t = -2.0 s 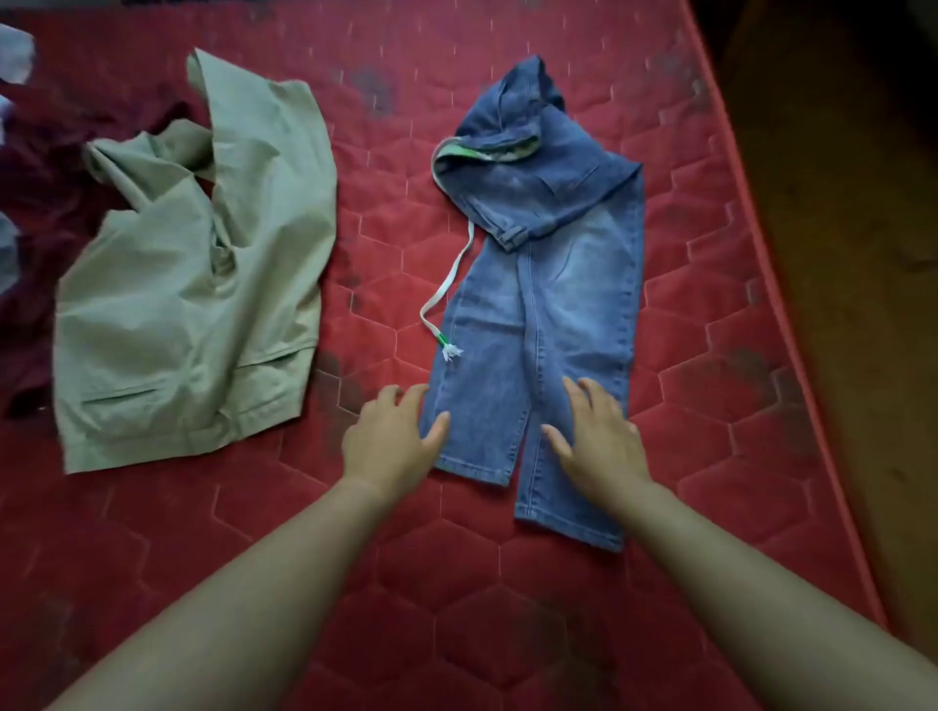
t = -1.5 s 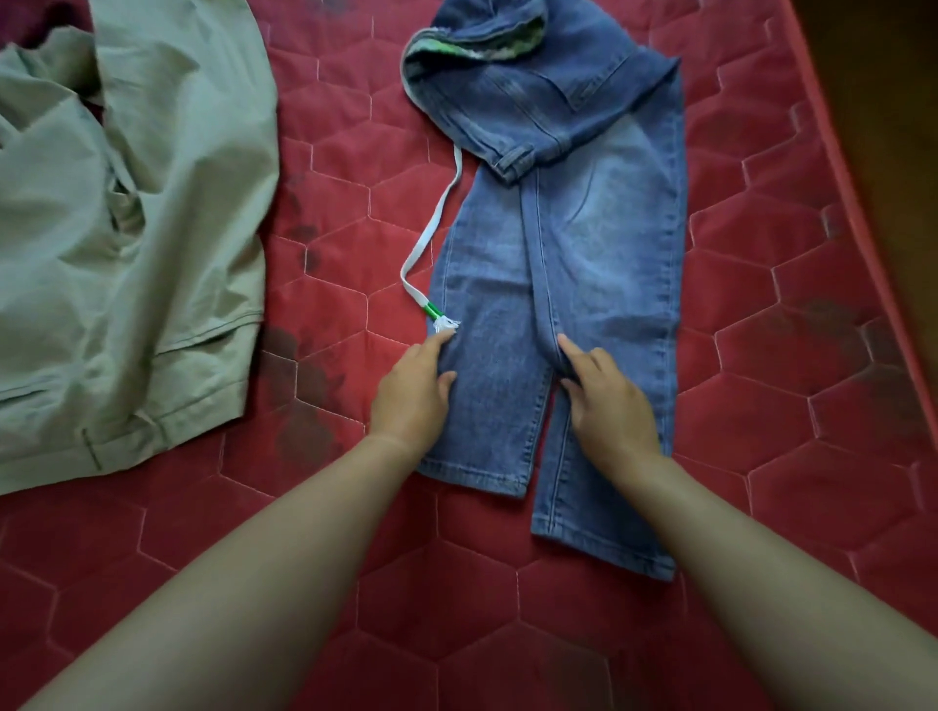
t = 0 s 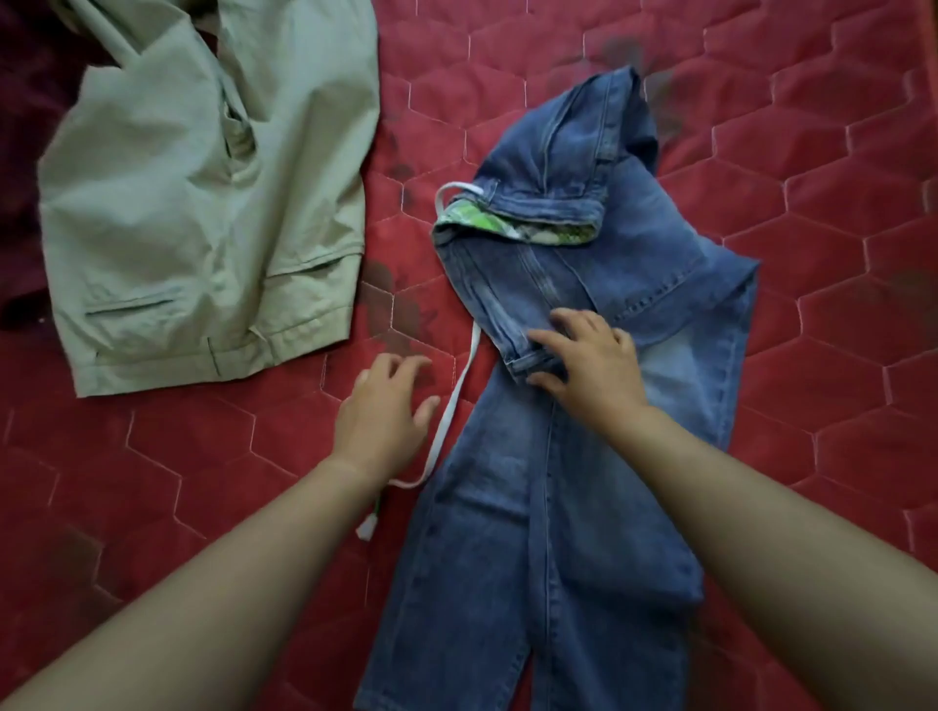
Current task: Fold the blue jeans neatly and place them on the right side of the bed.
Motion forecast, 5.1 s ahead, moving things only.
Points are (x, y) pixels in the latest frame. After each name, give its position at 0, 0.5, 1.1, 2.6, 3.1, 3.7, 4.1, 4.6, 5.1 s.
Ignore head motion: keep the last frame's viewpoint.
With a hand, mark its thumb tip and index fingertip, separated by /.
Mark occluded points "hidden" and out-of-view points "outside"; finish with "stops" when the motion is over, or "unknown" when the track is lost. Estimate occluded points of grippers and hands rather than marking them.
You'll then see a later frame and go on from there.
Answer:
blue jeans: (575, 374) (628, 336) (632, 345) (644, 417) (621, 472) (631, 485) (599, 469) (714, 506) hidden
left hand: (434, 394)/(426, 358) (515, 215)/(505, 172) (638, 223)/(663, 181) (474, 293)/(484, 269) (527, 396)/(563, 364) (529, 407)/(509, 405) (501, 390)/(485, 361) (493, 385)/(442, 389) unknown
right hand: (533, 372)/(533, 329) (801, 316)/(796, 286) (628, 354)/(649, 311) (783, 401)/(768, 377) (712, 408)/(701, 359) (715, 507)/(703, 487) (658, 379)/(667, 352) (802, 372)/(818, 360) unknown

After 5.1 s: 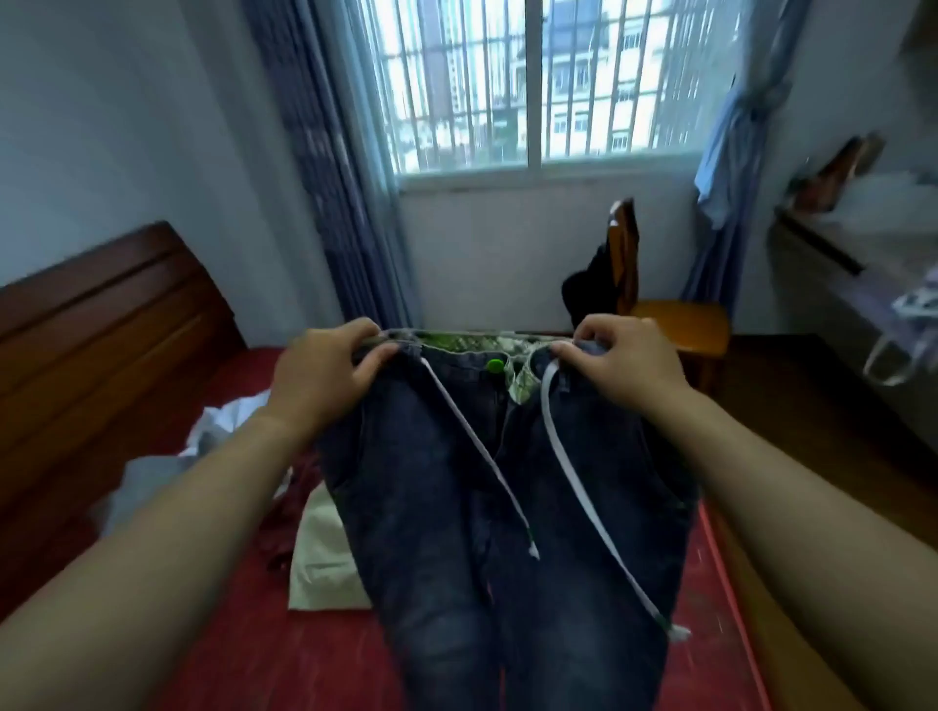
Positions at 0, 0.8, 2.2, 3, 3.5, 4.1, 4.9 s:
blue jeans: (506, 520) (389, 519) (422, 532) (499, 662) (529, 586) (536, 609) (547, 583)
left hand: (394, 344)/(379, 341) (382, 404)/(384, 413) (372, 361)/(363, 354) (473, 580)/(475, 531) (508, 565)/(499, 526) (491, 681)/(483, 645) (500, 589)/(486, 572)
right hand: (550, 345)/(577, 355) (407, 393)/(423, 395) (490, 347)/(490, 343) (554, 594)/(568, 561) (564, 559)/(578, 540) (548, 700)/(575, 684) (582, 604)/(604, 591)

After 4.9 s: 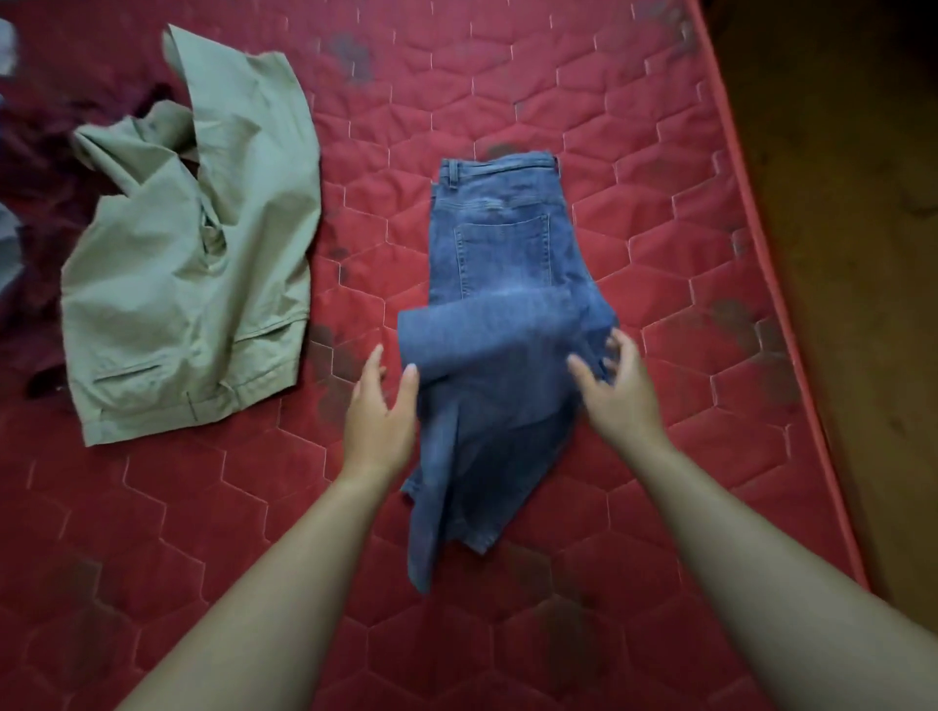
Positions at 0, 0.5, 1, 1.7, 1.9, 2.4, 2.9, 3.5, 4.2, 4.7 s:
blue jeans: (501, 337) (498, 343) (492, 395) (490, 441) (487, 435) (497, 448) (516, 454) (513, 465) (519, 449) (520, 385)
left hand: (413, 367)/(384, 340) (409, 459)/(388, 430) (398, 543)/(392, 508) (389, 629)/(389, 593) (387, 620)/(389, 585) (445, 657)/(454, 636) (497, 619)/(480, 571) (500, 618)/(467, 559) (485, 417)/(472, 397) (465, 360)/(457, 326)
right hand: (568, 359)/(603, 330) (530, 440)/(549, 429) (565, 535)/(570, 522) (545, 630)/(573, 601) (478, 579)/(503, 550) (590, 610)/(589, 586) (607, 626)/(617, 618) (578, 615)/(600, 564) (538, 417)/(558, 387) (603, 347)/(617, 315)

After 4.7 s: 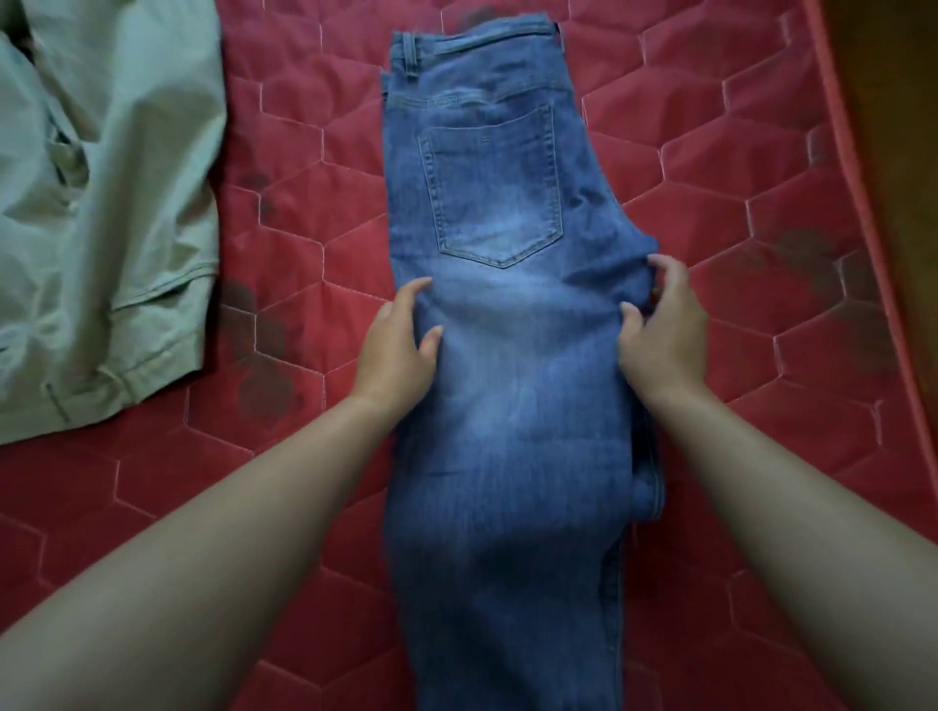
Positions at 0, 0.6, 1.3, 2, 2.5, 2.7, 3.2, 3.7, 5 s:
blue jeans: (513, 359) (513, 313) (523, 427) (530, 519) (533, 512) (533, 516) (535, 516) (537, 535) (535, 566)
left hand: (436, 326)/(424, 279) (442, 289)/(427, 236) (471, 578)/(443, 519) (450, 709)/(426, 645) outside/(424, 674) outside/(439, 682) (471, 665)/(438, 597) outside outside/(454, 705)
right hand: (628, 302)/(649, 255) (594, 237)/(625, 180) (611, 595)/(617, 554) outside outside outside/(620, 679) (638, 602)/(670, 577) outside outside/(645, 686)

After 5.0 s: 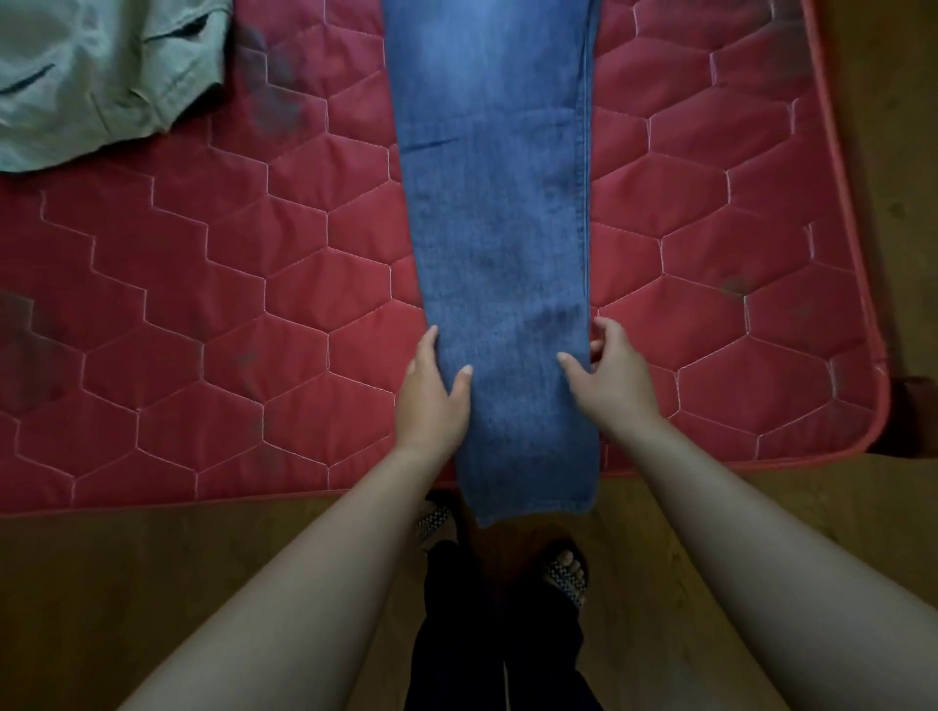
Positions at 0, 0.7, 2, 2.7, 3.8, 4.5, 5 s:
blue jeans: (498, 183) outside outside outside (485, 91) (477, 33) (481, 56)
left hand: (464, 364)/(435, 326) (407, 38)/(379, 0) (432, 48)/(413, 69) (425, 175)/(392, 150) (432, 106)/(400, 64) outside (447, 185)/(441, 137)
right hand: (562, 349)/(589, 315) (547, 11)/outside (530, 33)/(570, 48) (542, 137)/(568, 121) (508, 107)/(535, 81) outside (504, 173)/(507, 126)

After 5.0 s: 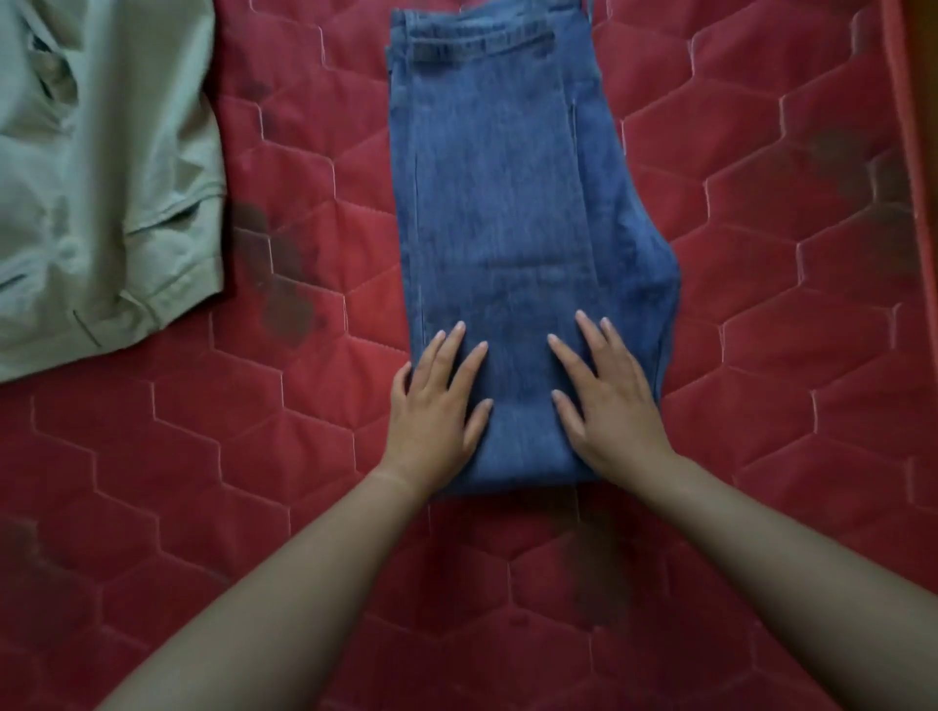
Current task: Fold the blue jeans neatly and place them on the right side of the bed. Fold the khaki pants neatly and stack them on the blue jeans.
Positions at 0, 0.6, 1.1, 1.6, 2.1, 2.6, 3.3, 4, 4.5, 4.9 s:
blue jeans: (525, 257) (526, 258) (530, 306) (525, 290) (529, 253) (524, 266) (543, 323) (700, 496) (722, 492) (722, 492)
left hand: (487, 406)/(478, 346) (472, 495)/(473, 449) (452, 437)/(449, 431) (442, 273)/(408, 227) (410, 166)/(400, 130) (492, 234)/(490, 184) (504, 316)/(474, 259) (677, 520)/(663, 465) (559, 453)/(530, 378) (109, 341)/(104, 294)
right hand: (554, 396)/(556, 338) (577, 454)/(571, 441) (635, 423)/(644, 401) (590, 259)/(636, 195) (598, 146)/(619, 81) (531, 202)/(546, 135) (578, 308)/(623, 232) (783, 509)/(831, 446) (632, 456)/(669, 390) (194, 358)/(226, 298)

